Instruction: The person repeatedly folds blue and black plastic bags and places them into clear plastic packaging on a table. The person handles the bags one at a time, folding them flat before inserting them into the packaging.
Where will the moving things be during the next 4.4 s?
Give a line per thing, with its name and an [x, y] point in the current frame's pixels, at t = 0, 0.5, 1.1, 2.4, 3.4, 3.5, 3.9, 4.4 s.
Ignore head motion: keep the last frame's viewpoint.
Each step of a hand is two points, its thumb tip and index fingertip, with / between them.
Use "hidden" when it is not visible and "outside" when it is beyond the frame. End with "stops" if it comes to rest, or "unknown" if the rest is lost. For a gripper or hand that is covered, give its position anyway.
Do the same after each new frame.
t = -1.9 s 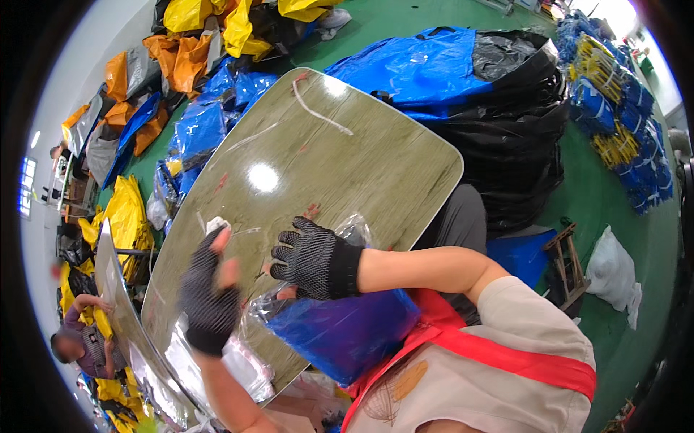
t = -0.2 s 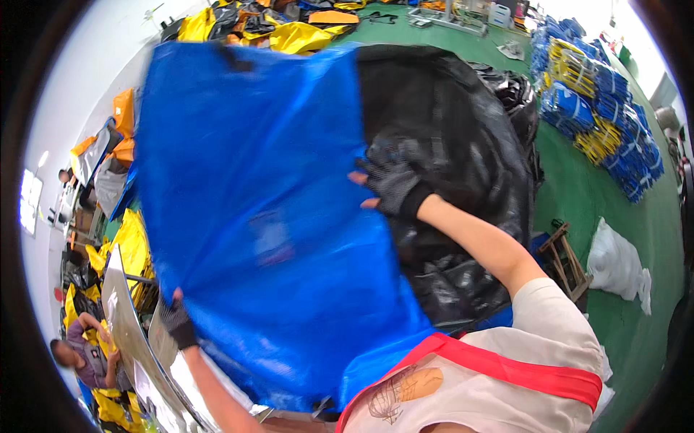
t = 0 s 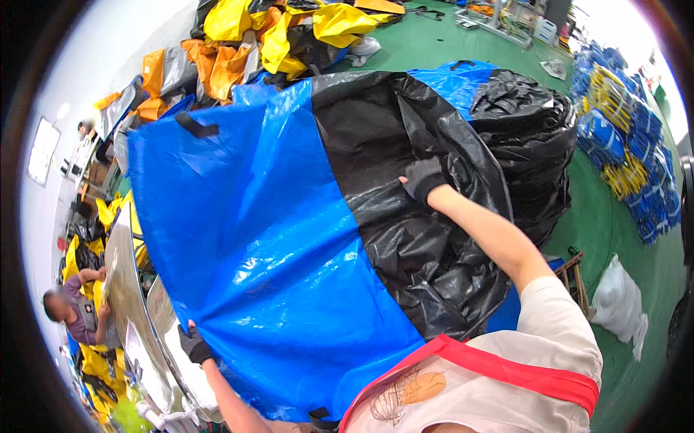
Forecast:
blue and black tarp bag: [314, 238] [328, 236] [365, 298] [354, 269] [358, 252] [353, 247] [356, 256] [322, 272]
left hand: [189, 320]/[178, 324] [404, 253]/[395, 211] [206, 386]/[194, 373] [337, 323]/[330, 303] [344, 261]/[319, 234] [347, 260]/[325, 233] [405, 225]/[377, 197] [380, 246]/[365, 213]
right hand: [401, 183]/[413, 179] [365, 112]/[350, 93] [500, 255]/[487, 256] [385, 200]/[399, 186] [383, 194]/[399, 181] [402, 185]/[394, 166] [440, 168]/[440, 143] [375, 274]/[351, 246]

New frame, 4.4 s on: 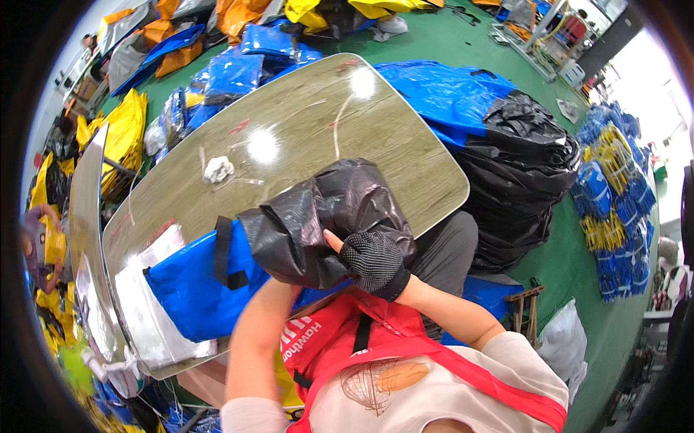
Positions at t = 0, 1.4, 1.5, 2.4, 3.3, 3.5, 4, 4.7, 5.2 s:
blue and black tarp bag: [293, 247] [320, 229] [324, 231] [343, 250] [348, 190] [352, 195] [352, 237] [341, 267] [302, 313]
clear plastic packaging sleeve: hidden hidden hidden hidden [188, 294] [185, 292] [222, 230] [231, 235] [236, 222]
left hand: [356, 231]/[348, 194] [363, 193]/[340, 170] [368, 204]/[343, 164] [282, 229]/[288, 213] [192, 302]/[180, 286] [186, 292]/[180, 276] [280, 260]/[271, 238] [249, 248]/[255, 231] [248, 267]/[252, 248]
right hand: [347, 260]/[330, 226] [280, 294]/[278, 277] [287, 294]/[286, 282] [389, 227]/[384, 215] [395, 201]/[393, 192] [401, 205]/[397, 197] [406, 234]/[400, 218] [394, 261]/[396, 237] [354, 320]/[354, 299]

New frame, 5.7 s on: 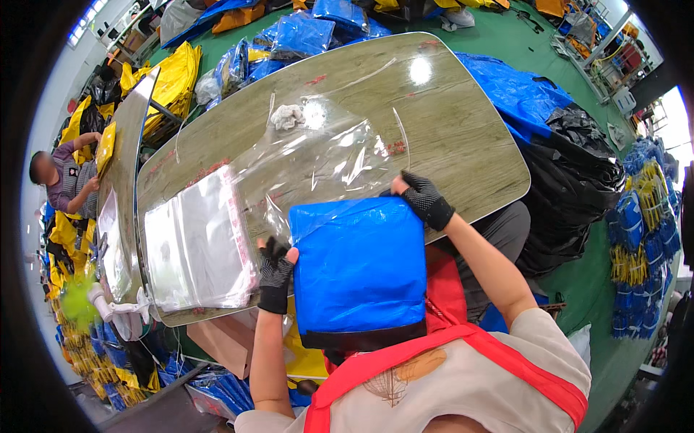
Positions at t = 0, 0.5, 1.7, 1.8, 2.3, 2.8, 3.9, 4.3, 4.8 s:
blue and black tarp bag: [358, 271] [343, 267] [364, 267] [364, 266] [362, 265] [367, 264] [364, 201] [393, 128] [377, 140]
clear plastic packaging sleeve: [320, 168] [324, 164] [342, 164] [346, 162] [347, 204] [348, 218] [339, 188] [385, 120] [386, 137]
left hand: [293, 249]/[268, 234] [290, 227]/[280, 205] [293, 257]/[293, 245] [300, 228]/[309, 222] [342, 327]/[336, 297] [323, 282]/[326, 269] [492, 267]/[512, 225] [427, 256]/[425, 231] [344, 205]/[282, 139]
right hand: [393, 181]/[392, 192] [398, 179]/[391, 185] [421, 222]/[420, 225] [416, 208]/[407, 210] [434, 262]/[419, 243] [414, 273]/[403, 249] [466, 221]/[461, 198] [495, 159]/[497, 140] [509, 144]/[491, 121]

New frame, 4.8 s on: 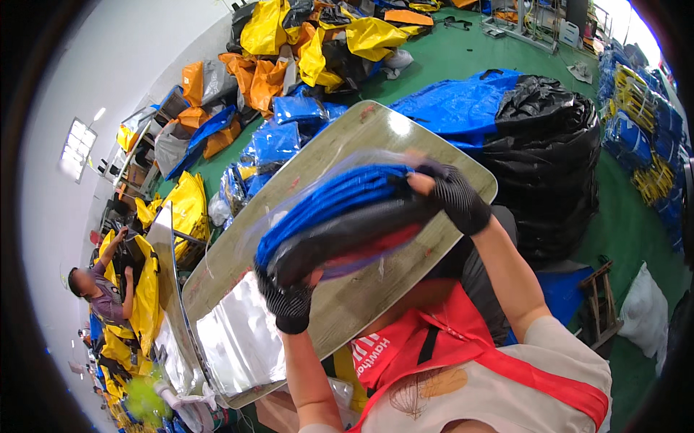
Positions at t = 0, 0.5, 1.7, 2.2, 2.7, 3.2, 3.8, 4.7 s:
blue and black tarp bag: [342, 216] [320, 214] [385, 307] [385, 307] [368, 291] [381, 318] [293, 119] [293, 119]
clear plastic packaging sleeve: [338, 214] [317, 210] [382, 294] [380, 297] [366, 289] [378, 313] [292, 121] [292, 121]
blue and black tarp bag: [493, 108] [493, 108] [493, 108] [493, 108] [493, 108] [493, 108] [493, 101] [463, 179]
thin adhesive backing strip: hidden hidden [339, 236] [364, 200] [387, 167] [387, 167] hidden hidden
left hand: [320, 273]/[269, 242] [221, 239]/[232, 223] [301, 236]/[311, 238] [289, 246]/[300, 249] [295, 266]/[300, 266] [327, 281]/[307, 265] [267, 185]/[295, 189] [265, 117]/[254, 107]
right hand: [408, 179]/[399, 166] [364, 136]/[360, 141] [304, 234]/[303, 228] [395, 124]/[396, 116] [384, 211]/[376, 215] [383, 263]/[374, 253] [505, 94]/[507, 93] [473, 268]/[474, 233]

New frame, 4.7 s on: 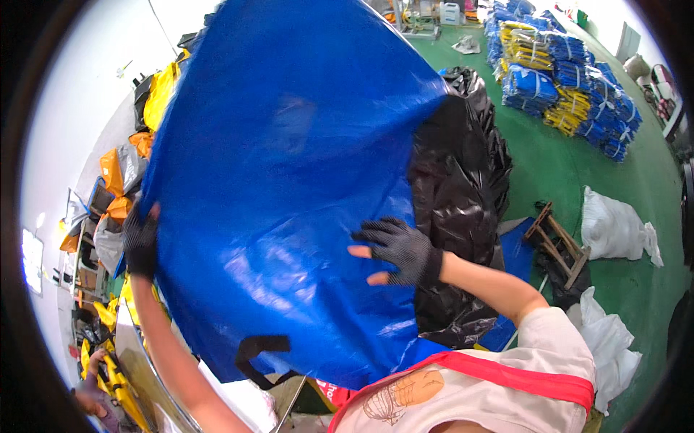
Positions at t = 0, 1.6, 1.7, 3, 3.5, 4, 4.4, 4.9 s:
blue and black tarp bag: [325, 206] [290, 333] [292, 331] [312, 307] [301, 301] [301, 316] [294, 317] [302, 303]
left hand: [153, 212]/[145, 204] [217, 400]/[206, 397] [210, 408]/[195, 406] [291, 368]/[279, 351] [321, 314]/[314, 291] outside [259, 430]/outside [258, 431]/outside
right hand: [368, 281]/[355, 249] [381, 217]/[372, 213] [384, 216]/[369, 212] [392, 289]/[372, 284] [298, 244]/[302, 235] [299, 237]/[308, 229] [303, 225]/[298, 205] [325, 204]/[332, 192]

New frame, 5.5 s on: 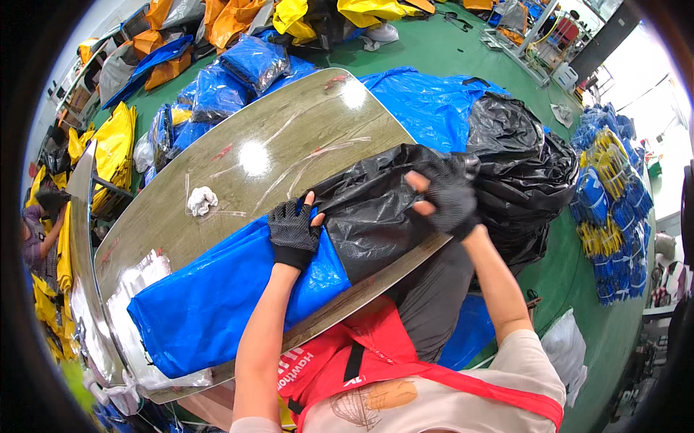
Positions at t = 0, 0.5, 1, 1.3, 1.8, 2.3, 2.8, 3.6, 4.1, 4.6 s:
blue and black tarp bag: [304, 251] [307, 256] [253, 293] [250, 300] [255, 298] [278, 267] [292, 269] [331, 212] [326, 211] [333, 216]
left hand: [325, 215]/[314, 192] [346, 237]/[336, 201] [257, 280]/[252, 252] [174, 338]/[157, 343] [182, 338]/[171, 341] [221, 257]/[210, 232] [315, 227]/[311, 202] [267, 276]/[274, 253] [203, 205]/[198, 201] [174, 306]/[171, 291]
right hand: [412, 202]/[413, 176] [432, 187]/[441, 181] [314, 292]/[290, 285] [303, 324]/[256, 283] [255, 320]/[241, 290] [241, 310]/[233, 295] [337, 337]/[336, 328] [366, 245]/[363, 230] [374, 229]/[372, 215] [388, 233]/[386, 217]

